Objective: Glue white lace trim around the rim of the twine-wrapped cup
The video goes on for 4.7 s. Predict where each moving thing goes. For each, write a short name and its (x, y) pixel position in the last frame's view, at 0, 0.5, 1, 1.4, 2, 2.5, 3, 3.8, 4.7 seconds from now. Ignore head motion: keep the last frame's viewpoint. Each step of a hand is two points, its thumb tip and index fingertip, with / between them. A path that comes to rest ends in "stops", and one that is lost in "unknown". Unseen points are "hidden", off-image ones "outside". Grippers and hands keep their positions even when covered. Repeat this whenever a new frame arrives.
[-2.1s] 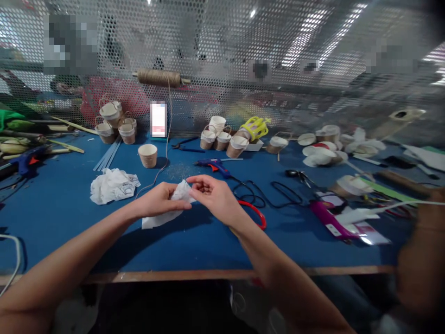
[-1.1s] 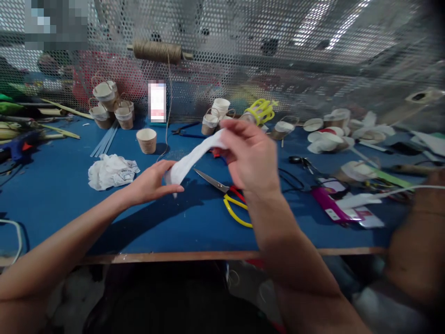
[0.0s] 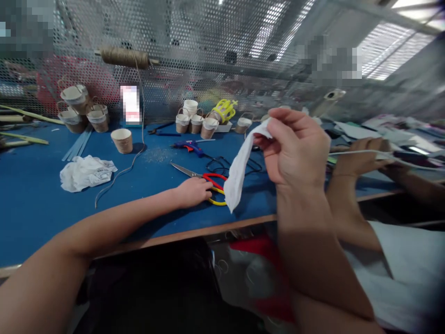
scissors with red and yellow handles: (207, 181) (202, 169) stops
white lace strip: (240, 162) (233, 155) (260, 152) (245, 154) (160, 148) (160, 190) (156, 194) (167, 192) (167, 192)
white lace strip: (240, 162) (233, 156) (261, 153) (245, 155) (158, 148) (158, 189) (154, 192) (166, 189) (165, 186)
left hand: (208, 198)/(208, 199) (172, 186)/(168, 166) (271, 263)/(274, 232) (244, 270)/(253, 248) (151, 164)/(149, 158) (132, 191)/(131, 193) (130, 189)/(126, 189) (148, 200)/(147, 205) (150, 196)/(147, 200)
right hand: (265, 125)/(273, 116) (269, 131)/(277, 122) (304, 112)/(320, 101) (273, 109)/(285, 98) (174, 120)/(174, 115) (192, 182)/(191, 183) (174, 178)/(173, 179) (191, 194)/(192, 197) (186, 182)/(184, 183)

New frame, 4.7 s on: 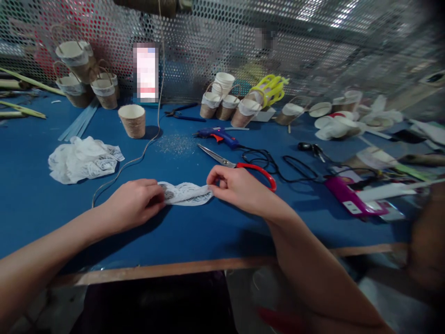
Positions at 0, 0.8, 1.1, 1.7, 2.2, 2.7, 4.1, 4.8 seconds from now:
white lace strip: (184, 197) (179, 189) (179, 189) (179, 211) (178, 176) (175, 206) (171, 200) (172, 199)
white lace strip: (184, 192) (153, 214) (170, 166) (168, 171) stops
left hand: (161, 201)/(158, 205) (155, 196)/(150, 202) (151, 166)/(150, 169) (142, 209)/(145, 215) (140, 176)/(140, 178) (138, 207)/(132, 211) (117, 170)/(118, 170) (178, 250)/(175, 198)
right hand: (212, 187)/(209, 188) (203, 193)/(207, 196) (203, 165)/(207, 170) (216, 208)/(216, 214) (222, 175)/(223, 179) (216, 206)/(217, 212) (220, 181)/(217, 181) (173, 238)/(175, 196)

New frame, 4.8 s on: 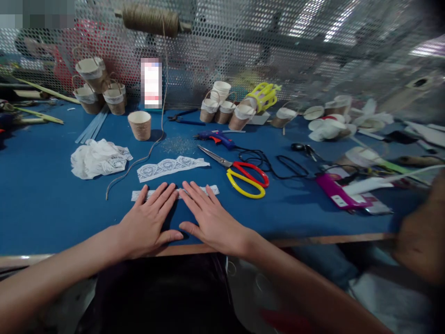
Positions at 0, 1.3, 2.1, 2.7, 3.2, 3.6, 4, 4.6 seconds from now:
left hand: (182, 235)/(179, 193) (143, 173)/(142, 177) (139, 171)/(142, 175) (139, 171)/(141, 176) (143, 169)/(141, 176) (136, 171)/(141, 175) (137, 168)/(142, 172) (140, 167)/(141, 169)
right hand: (178, 225)/(178, 191) (209, 166)/(204, 168) (209, 176)/(200, 177) (207, 172)/(202, 175) (169, 183)/(176, 173) (194, 173)/(190, 176) (201, 171)/(199, 176) (202, 168)/(201, 172)

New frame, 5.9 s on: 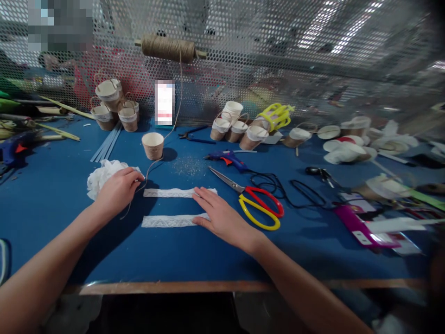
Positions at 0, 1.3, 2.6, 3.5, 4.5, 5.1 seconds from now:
white lace strip: (179, 193) (184, 193) (186, 193) (177, 193) (170, 193) (167, 192)
left hand: (140, 181)/(144, 183) (178, 231)/(182, 198) (187, 227)/(183, 193) (156, 190)/(153, 193) (152, 189)/(154, 193) (150, 184)/(150, 185)
right hand: (192, 219)/(189, 196) (184, 232)/(189, 200) (199, 192)/(198, 191) (197, 191)/(193, 191) (182, 188)/(183, 192) (181, 187)/(180, 190)

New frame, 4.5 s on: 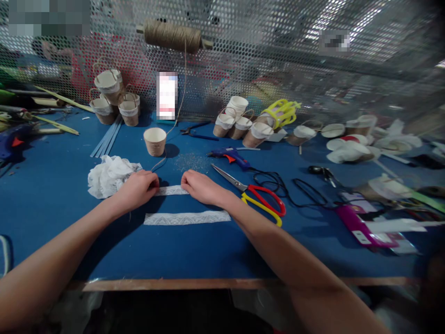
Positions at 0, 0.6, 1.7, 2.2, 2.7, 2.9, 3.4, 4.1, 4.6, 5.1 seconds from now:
white lace strip: (187, 218) (187, 218) (187, 218) (187, 218) (187, 218) (189, 220) (191, 211) (196, 219) (195, 220) (199, 210)
white lace strip: (172, 190) (169, 189) (184, 189) (186, 191) (191, 190) (186, 191) (186, 191) (186, 185) (119, 165) hidden
left hand: (154, 186)/(156, 190) (151, 181)/(151, 181) (169, 198)/(170, 182) (152, 183)/(147, 187) (173, 212)/(179, 188) (162, 214)/(159, 206) (158, 200)/(152, 202) (177, 182)/(171, 184) (131, 169)/(122, 162) (181, 189)/(200, 197)
right hand: (184, 185)/(185, 189) (183, 184)/(182, 188) (201, 208)/(196, 190) (239, 205)/(238, 210) (218, 200)/(210, 192) (224, 217)/(220, 210) (223, 212)/(225, 213) (228, 230)/(222, 223) (225, 222)/(220, 215) (215, 217)/(210, 206)

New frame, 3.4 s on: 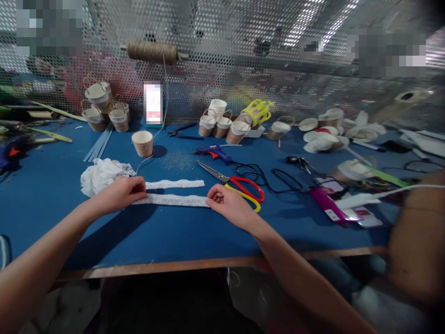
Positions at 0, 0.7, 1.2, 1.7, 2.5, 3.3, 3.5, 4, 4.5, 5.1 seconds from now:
white lace strip: (176, 200) (182, 207) (179, 207) (180, 195) (180, 175) (186, 195) (187, 188) (187, 187) (181, 183) (183, 184)
white lace strip: (172, 184) (172, 178) (110, 162) hidden hidden hidden hidden hidden hidden hidden
left hand: (147, 194)/(142, 196) (165, 177)/(159, 179) (121, 167)/(113, 162) (166, 182)/(184, 188) (186, 165)/(179, 168) (192, 181)/(187, 188) (175, 184)/(171, 185) (174, 173)/(177, 170) (172, 146)/(174, 159) (191, 189)/(183, 190)
right hand: (207, 200)/(208, 201) (211, 215)/(206, 211) (207, 207)/(203, 203) (193, 200)/(191, 192) (191, 198)/(190, 194) (201, 211)/(199, 213) (196, 213)/(197, 217) (186, 177)/(186, 174) (176, 166)/(177, 172) (183, 153)/(181, 154)

